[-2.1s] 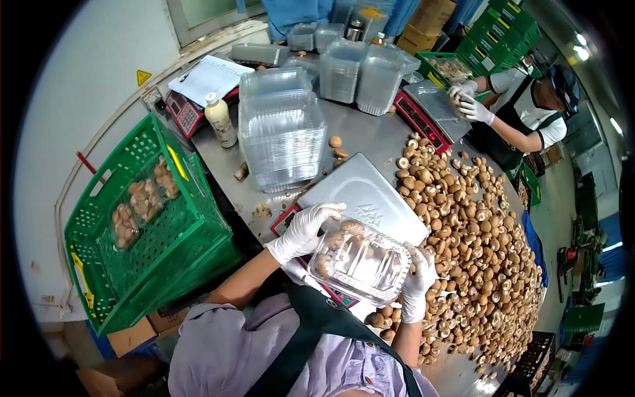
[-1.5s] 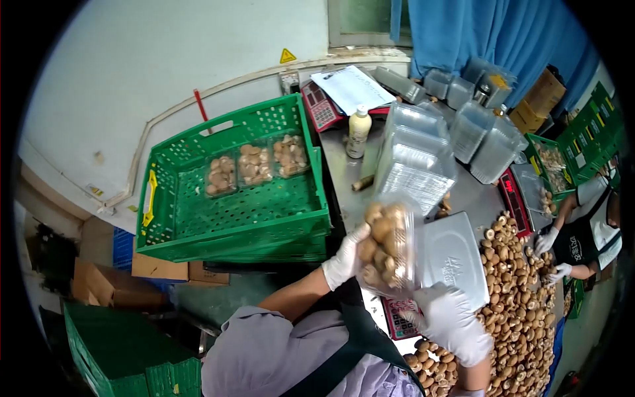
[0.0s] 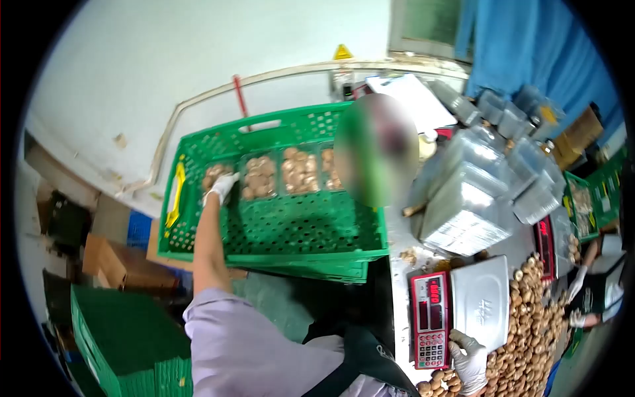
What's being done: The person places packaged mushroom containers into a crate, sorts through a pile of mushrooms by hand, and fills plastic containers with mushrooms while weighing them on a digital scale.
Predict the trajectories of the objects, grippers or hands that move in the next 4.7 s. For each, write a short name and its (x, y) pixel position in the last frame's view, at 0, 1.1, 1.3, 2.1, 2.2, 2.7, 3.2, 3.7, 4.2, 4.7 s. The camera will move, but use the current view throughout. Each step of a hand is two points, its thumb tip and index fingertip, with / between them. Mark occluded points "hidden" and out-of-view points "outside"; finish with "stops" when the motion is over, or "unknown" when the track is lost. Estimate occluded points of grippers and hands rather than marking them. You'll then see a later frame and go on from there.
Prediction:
clear clamshell box packed with mushrooms: (217, 180) hidden hidden hidden (237, 216) stops
open clear plastic clamshell container: (468, 203) (471, 220) (468, 219) (493, 285) (481, 290) stops
left hand: (238, 175)/(235, 178) (485, 222)/(487, 218) (484, 215)/(488, 210) (474, 304)/(484, 308) (459, 312)/(467, 317) (433, 369)/(431, 356) (467, 355)/(466, 347) (499, 346)/(499, 345) (504, 367)/(500, 363) (463, 396)/(481, 388)
right hand: (449, 344)/(454, 334) (428, 391)/(427, 386) (426, 394)/(424, 391) outside outside outside outside outside (496, 392)/(496, 382) outside

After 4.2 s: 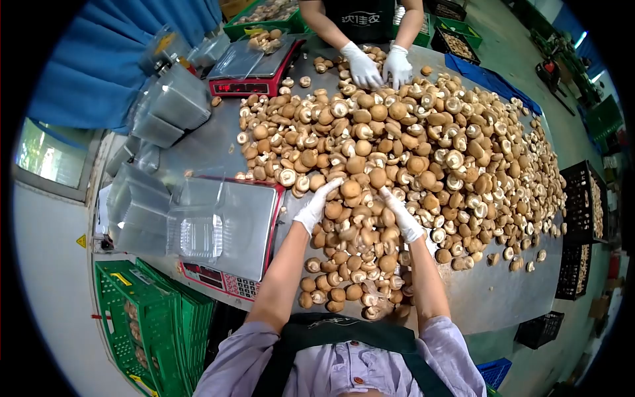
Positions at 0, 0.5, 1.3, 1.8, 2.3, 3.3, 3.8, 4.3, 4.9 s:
single brown mushroom: hidden hidden hidden hidden hidden (362, 276) (448, 331) hidden hidden
small heap of shiitake mushrooms: (355, 238) (358, 262) (343, 259) (360, 258) (363, 256) (359, 252) stops
left hand: (338, 181)/(342, 179) (341, 259)/(343, 230) (332, 250)/(321, 229) (344, 233)/(343, 212) (344, 238)/(344, 212) (353, 258)/(361, 273) (362, 257)/(365, 232) (359, 254)/(359, 233) (330, 263)/(327, 237)
right hand: (383, 196)/(376, 185) (385, 259)/(389, 233) (352, 276)/(353, 258) (403, 256)/(410, 245) (340, 301)/(340, 287) (356, 287)/(363, 263) (444, 335)/(451, 326) (470, 345)/(476, 346) (440, 247)/(448, 239)

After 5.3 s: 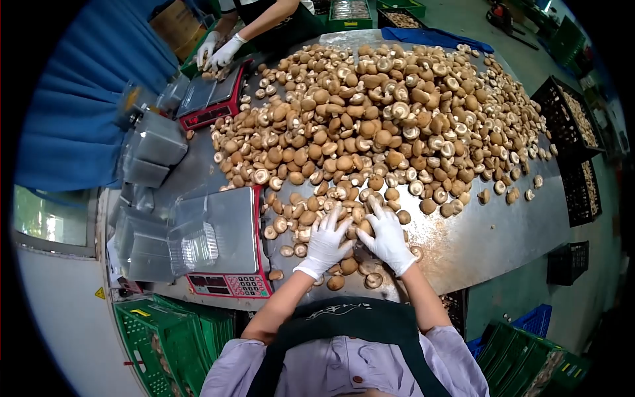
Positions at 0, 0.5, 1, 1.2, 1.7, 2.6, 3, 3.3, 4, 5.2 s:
handful of brown mushrooms: hidden hidden hidden hidden hidden hidden hidden (360, 202) (337, 269) (310, 253)
small heap of shiitake mushrooms: (347, 228) (334, 240) (289, 237) stops
left hand: (351, 241)/(349, 218) (309, 251)/(303, 234) (305, 268)/(299, 253) (291, 249)/(287, 239) (342, 176)/(326, 157) (308, 235)/(307, 232) (315, 213)/(315, 207) (336, 223)/(341, 214) (331, 255)/(344, 243) (296, 225)/(311, 220)
right hand: (359, 233)/(367, 219) (372, 219)/(375, 210) (334, 212)/(341, 198) (357, 209)/(364, 194) (362, 185)/(365, 165) (361, 175)/(361, 160) (350, 163)/(352, 153) (363, 206)/(364, 197) (380, 155)/(375, 141) (321, 168)/(323, 162)

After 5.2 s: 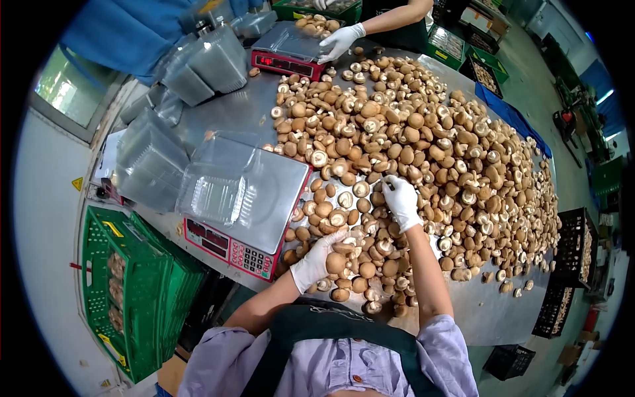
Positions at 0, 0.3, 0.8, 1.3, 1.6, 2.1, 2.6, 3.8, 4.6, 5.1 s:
handful of brown mushrooms: (336, 260) (344, 264) (338, 263) (332, 262) (322, 260) (314, 263) (318, 258) (215, 191) stops
handful of brown mushrooms: hidden hidden hidden hidden hidden hidden hidden (346, 207) (337, 249) (337, 251)
left hand: (341, 230)/(357, 232) (355, 234)/(370, 242) (342, 225)/(366, 236) (336, 242)/(354, 230) (316, 243)/(338, 229) (309, 245)/(330, 229) (312, 245)/(329, 244) (353, 216)/(343, 200) (340, 230)/(350, 238) (335, 227)/(361, 230)
right hand: (382, 184)/(386, 179) (376, 182)/(377, 168) (356, 224)/(357, 206) (353, 193)/(358, 187) (346, 221)/(345, 212) (321, 192)/(325, 173) (364, 250)/(363, 229) (419, 262)/(422, 253) (388, 244)/(393, 229) (414, 191)/(423, 184)

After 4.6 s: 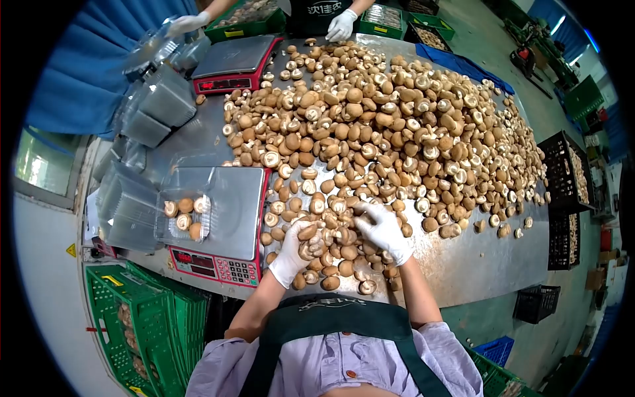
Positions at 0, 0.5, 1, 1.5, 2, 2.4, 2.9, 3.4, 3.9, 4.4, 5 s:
handful of brown mushrooms: (309, 238) (308, 240) (308, 238) (310, 247) (225, 220) (188, 205) (188, 210) stops
left hand: (307, 219)/(318, 224) (300, 217)/(326, 213) (327, 237)/(322, 219) (323, 244)/(336, 215) (217, 213)/(221, 191) (197, 205)/(183, 187) (332, 254)/(335, 232) (316, 258)/(313, 234) (323, 236)/(332, 222) (336, 226)/(341, 212) (330, 240)/(344, 239)
right hand: (357, 220)/(359, 204) (371, 162)/(380, 154) (364, 166)/(369, 154) (351, 189)/(355, 165) (389, 238)/(390, 225) (387, 243)/(389, 231) (359, 250)/(364, 229) (364, 255)/(372, 235) (359, 254)/(363, 234) (403, 237)/(398, 241) (355, 253)/(361, 234)

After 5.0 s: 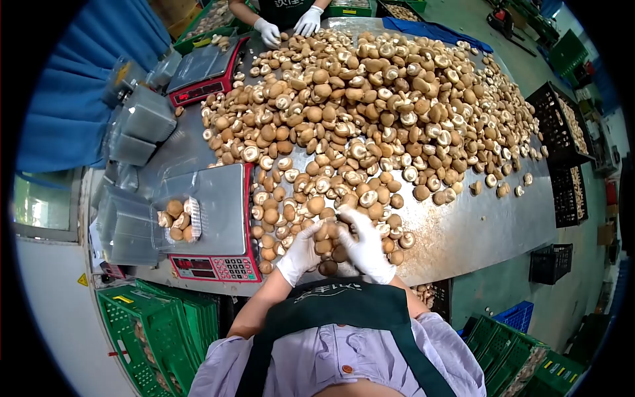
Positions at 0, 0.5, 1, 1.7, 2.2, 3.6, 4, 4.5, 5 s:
small heap of shiitake mushrooms: (327, 213) (323, 220) (336, 217) (323, 222) (328, 226) (377, 247) (413, 275) (435, 314) (417, 304)
left hand: (315, 222)/(331, 219) (285, 205)/(299, 203) (318, 224)/(315, 206) (282, 247)/(274, 231) (295, 268)/(276, 246) (357, 245)/(350, 219) (400, 270)/(404, 245) (422, 327)/(442, 309) (320, 270)/(312, 241)
right hand: (341, 231)/(343, 210) (337, 216)/(350, 191) (369, 190)/(376, 168) (386, 194)/(386, 182) (418, 220)/(415, 210) (372, 211)/(361, 205) (422, 254)/(414, 244) (439, 313)/(436, 306) (444, 270)/(451, 260)

